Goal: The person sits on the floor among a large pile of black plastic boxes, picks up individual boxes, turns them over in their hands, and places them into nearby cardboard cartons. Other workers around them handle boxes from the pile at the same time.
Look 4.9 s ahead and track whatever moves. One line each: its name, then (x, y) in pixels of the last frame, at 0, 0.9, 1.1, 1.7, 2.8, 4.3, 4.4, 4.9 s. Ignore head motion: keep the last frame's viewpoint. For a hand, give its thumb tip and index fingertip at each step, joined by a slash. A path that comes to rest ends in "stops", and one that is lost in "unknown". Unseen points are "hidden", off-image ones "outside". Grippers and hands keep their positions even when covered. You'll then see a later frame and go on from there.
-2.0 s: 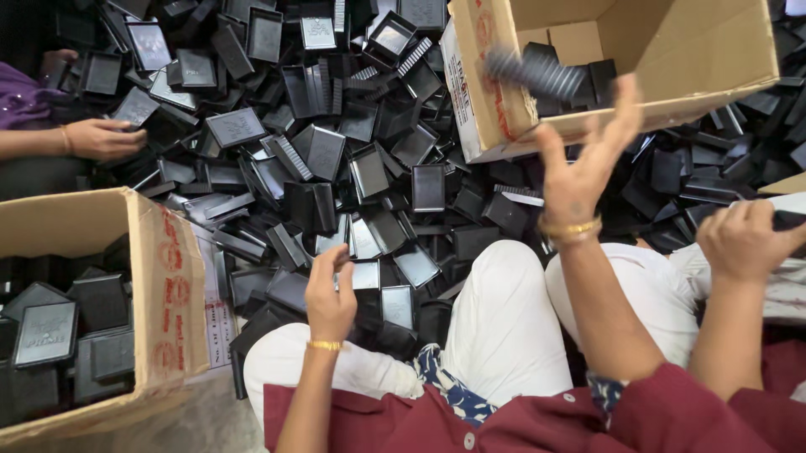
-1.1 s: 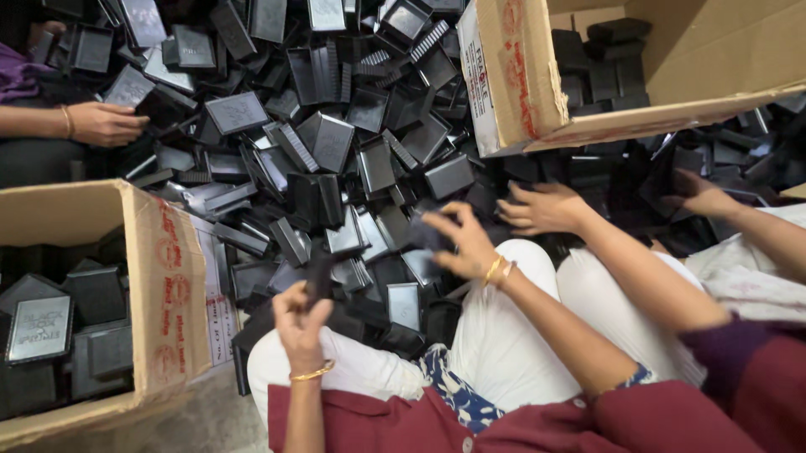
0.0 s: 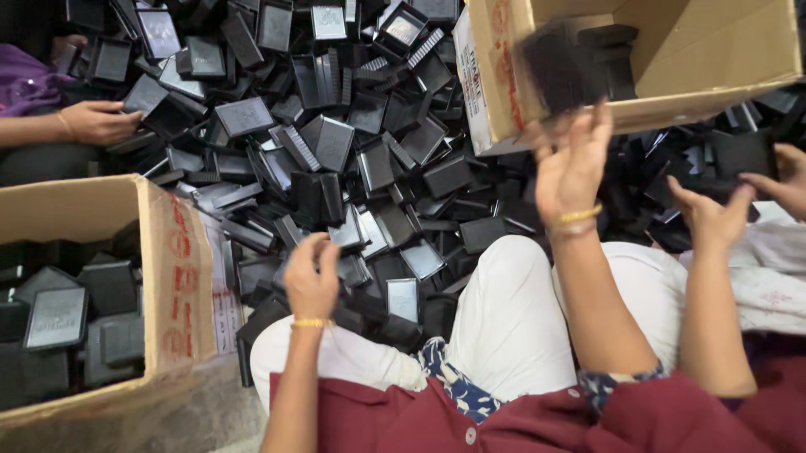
black plastic box half: (422, 260) (412, 248) (424, 298) (418, 310) (418, 306) (459, 261) (478, 282) (400, 261)
black plastic box half: (351, 271) (341, 273) (391, 298) (405, 318) (411, 308) hidden hidden hidden
black plastic box half: hidden hidden hidden hidden (387, 187) (401, 168) (401, 166) (388, 260)
left hand: (337, 253)/(326, 238) (357, 288)/(333, 259) (398, 323)/(387, 285) (415, 344)/(405, 307) (423, 326)/(390, 294) (419, 194)/(413, 170) (429, 184)/(413, 163) (373, 274)/(364, 253)
right hand: (550, 140)/(559, 132) (438, 277)/(427, 248) (443, 322)/(421, 262) (441, 337)/(426, 259) (435, 301)/(422, 263) (457, 282)/(457, 233) (471, 294)/(470, 250) (417, 270)/(416, 246)

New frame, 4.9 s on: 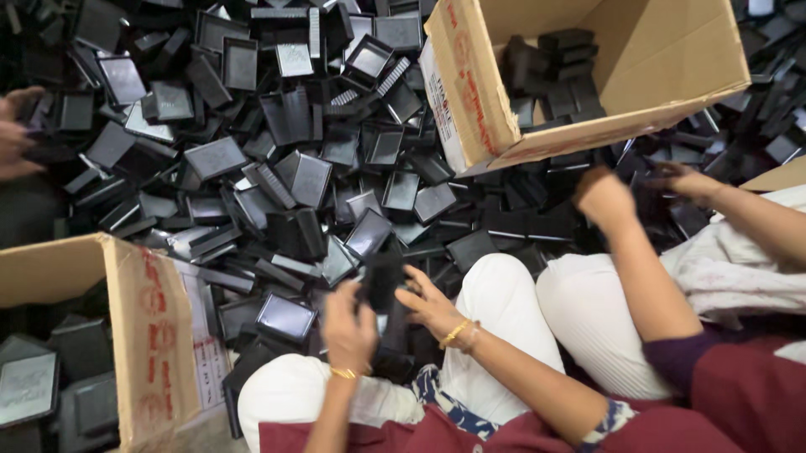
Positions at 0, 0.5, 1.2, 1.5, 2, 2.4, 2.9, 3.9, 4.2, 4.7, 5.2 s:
black plastic box half: (388, 287) (397, 323) (403, 305) (543, 21) hidden hidden hidden hidden hidden hidden hidden
black plastic box half: (375, 287) (393, 327) (403, 308) (544, 21) hidden hidden hidden hidden hidden hidden hidden
black plastic box half: hidden hidden hidden hidden (407, 218) (425, 227) (407, 319) (398, 320) (554, 70) hidden hidden
black plastic box half: hidden hidden hidden hidden (373, 289) (326, 304) (397, 322) (398, 323) (554, 70) hidden hidden
black plastic box half: hidden hidden hidden hidden hidden hidden hidden hidden hidden (442, 209) (394, 306)
black plastic box half: hidden hidden hidden hidden hidden (392, 332) (392, 332) (392, 332) (392, 332) (377, 316) (381, 321)
left hand: (362, 303)/(351, 282) (414, 343)/(387, 302) (391, 328)/(378, 307) (366, 266)/(357, 245) (404, 304)/(392, 286) (326, 310)/(321, 300) (405, 329)/(388, 294) (382, 343)/(368, 315) (375, 308)/(368, 299) (410, 339)/(381, 304) (398, 338)/(378, 303)
right hand: (407, 294)/(404, 268) (413, 321)/(398, 270) (423, 289)/(416, 266) (460, 175)/(452, 161) (396, 248)/(409, 228) (428, 256)/(434, 238) (406, 364)/(393, 306) (426, 312)/(417, 286) (463, 205)/(475, 179) (418, 226)/(443, 200) (404, 348)/(385, 275)

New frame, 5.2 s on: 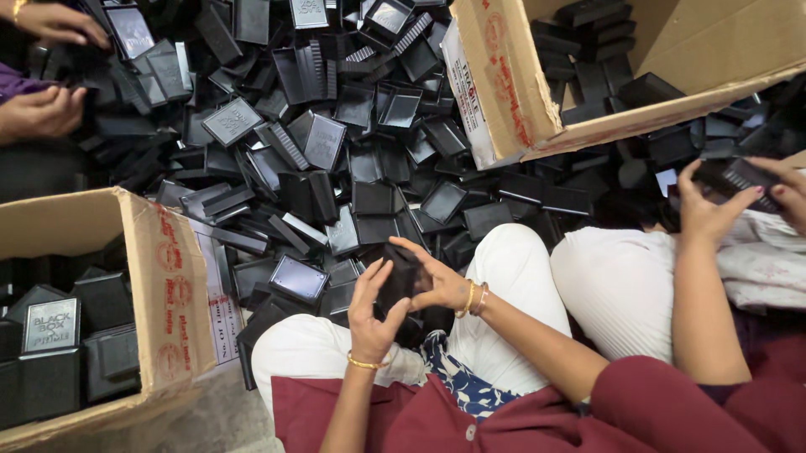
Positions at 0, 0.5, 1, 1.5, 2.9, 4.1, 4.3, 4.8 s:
black plastic box half: (403, 271) (416, 279) (411, 278) (558, 78) hidden hidden hidden hidden
black plastic box half: (390, 283) (405, 294) (411, 283) (561, 80) hidden hidden hidden hidden
black plastic box: hidden hidden hidden hidden (395, 279) (401, 299) (403, 300) (415, 309)
left hand: (406, 301)/(388, 266) (410, 313)/(397, 274) (409, 308)/(395, 269) (360, 275)/(359, 253) (400, 305)/(388, 273) (400, 314)/(385, 288) (403, 319)/(390, 285) (413, 329)/(408, 288)
right hand: (412, 311)/(395, 240) (424, 317)/(406, 247) (419, 296)/(413, 235) (483, 154)/(489, 124) (420, 296)/(412, 248) (410, 303)/(401, 258) (419, 308)/(409, 253) (425, 300)/(413, 265)

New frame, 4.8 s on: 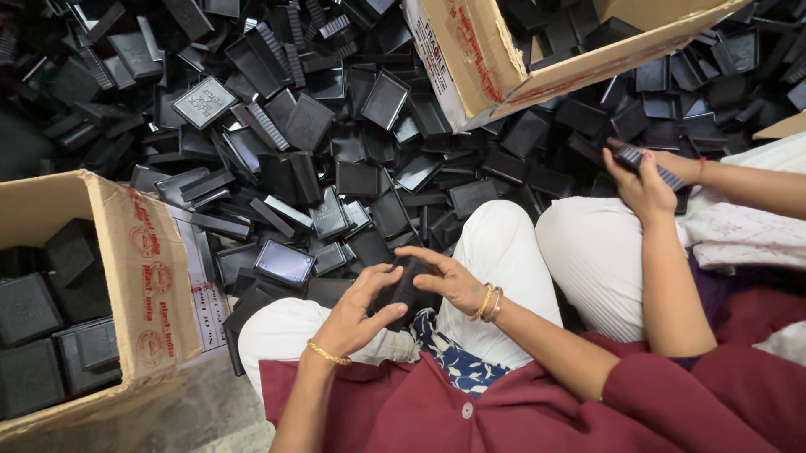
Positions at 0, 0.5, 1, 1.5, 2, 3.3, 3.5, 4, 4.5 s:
black plastic box half: hidden (391, 215) (400, 213) (392, 247) (391, 261) hidden hidden hidden hidden
black plastic box half: hidden hidden (387, 280) (382, 256) (384, 271) hidden hidden hidden hidden
black plastic box half: hidden hidden hidden hidden hidden (335, 263) (310, 258) (393, 263) (391, 277)
black plastic box half: hidden hidden hidden hidden (473, 199) (458, 206) (440, 207) (403, 252) (400, 268)
left hand: (405, 309)/(399, 269) (347, 229)/(347, 223) (409, 280)/(399, 268) (380, 272)/(367, 244) (397, 298)/(381, 258) (332, 279)/(303, 248) (319, 275)/(281, 243) (392, 285)/(389, 258) (395, 314)/(397, 280)
right hand: (417, 281)/(404, 246) (489, 122)/(521, 92) (399, 241)/(416, 216) (398, 272)/(392, 217) (408, 271)/(397, 214) (452, 229)/(453, 186) (429, 209)/(438, 183) (426, 246)/(398, 218) (425, 288)/(391, 223)

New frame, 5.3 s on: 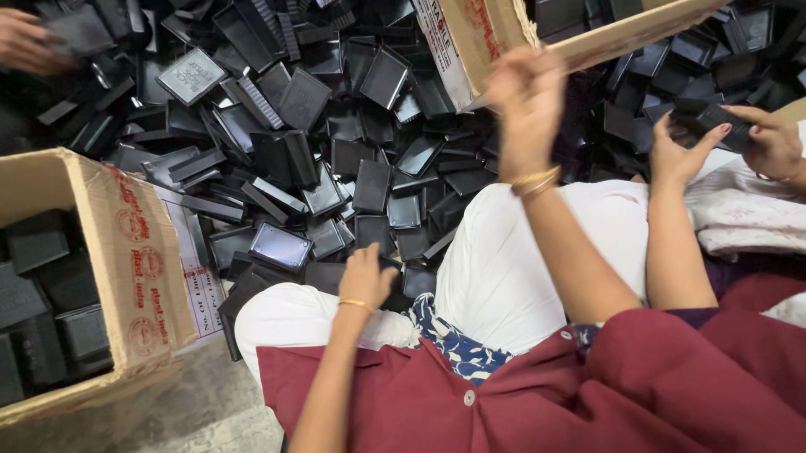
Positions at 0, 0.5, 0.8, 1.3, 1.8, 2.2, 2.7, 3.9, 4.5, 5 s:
black plastic box half: hidden (320, 244) (284, 245) (303, 247) (387, 246) (390, 232) outside hidden hidden hidden
black plastic box half: (302, 101) (302, 101) (302, 101) (338, 153) (394, 229) (392, 231) outside hidden hidden hidden
black plastic box half: hidden hidden hidden hidden hidden hidden hidden (353, 251) (384, 254) (399, 259)
black plastic box half: hidden hidden hidden hidden hidden hidden hidden (398, 236) (398, 244) (402, 257)
left hand: (393, 270)/(376, 237) (306, 255)/(299, 253) (277, 270)/(293, 254) (309, 270)/(292, 243) (399, 280)/(383, 243) (380, 265)/(363, 240) (302, 198)/(289, 184) (359, 268)/(326, 245) (401, 275)/(366, 255) (396, 278)/(380, 251)
right hand: (483, 96)/(504, 71) (419, 266)/(411, 249) (350, 154)/(319, 130) (356, 189)/(321, 142) (408, 267)/(391, 213) (410, 235)/(403, 194) (515, 66)/(597, 23) (404, 261)/(389, 209) (414, 279)/(407, 208) (428, 245)/(414, 223)

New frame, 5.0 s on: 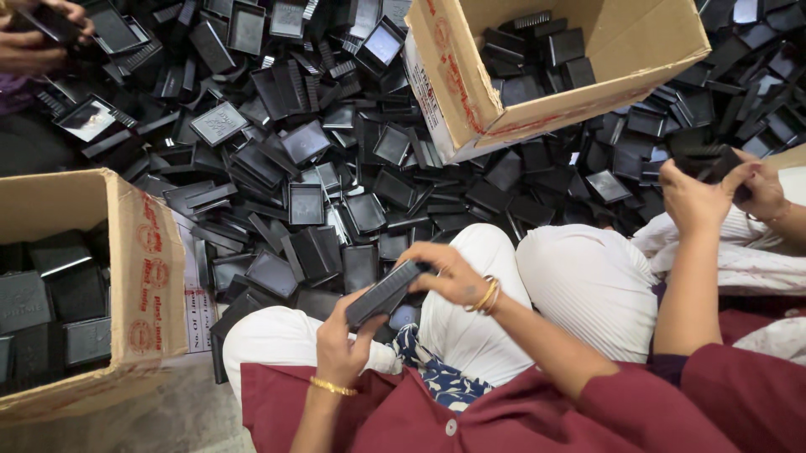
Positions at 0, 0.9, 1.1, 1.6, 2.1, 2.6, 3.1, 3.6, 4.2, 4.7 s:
black plastic box half: hidden (389, 220) (384, 261) (379, 281) (376, 275) (376, 274) (383, 291) (586, 53) hidden hidden
black plastic box half: (360, 267) (361, 278) (360, 278) (369, 288) (366, 282) (368, 281) (381, 293) (586, 53) hidden hidden
black plastic box half: hidden hidden hidden hidden hidden hidden hidden hidden (400, 211) (408, 235)
black plastic box half: hidden hidden hidden hidden hidden hidden hidden (369, 282) (371, 296) (334, 312)
left hand: (380, 312)/(367, 284) (349, 295)/(341, 285) (338, 285)/(336, 269) (386, 295)/(366, 277) (379, 301)/(363, 272) (384, 302)/(369, 272) (383, 310)/(374, 273) (353, 258)/(345, 240) (410, 335)/(393, 300) (343, 301)/(332, 287)
right hand: (412, 283)/(399, 262) (394, 244)/(398, 228) (396, 281)/(387, 245) (385, 278)/(377, 248) (391, 294)/(378, 242) (399, 300)/(380, 244) (403, 284)/(394, 258) (480, 148)/(462, 132) (386, 233)/(404, 221) (400, 265)/(409, 241)

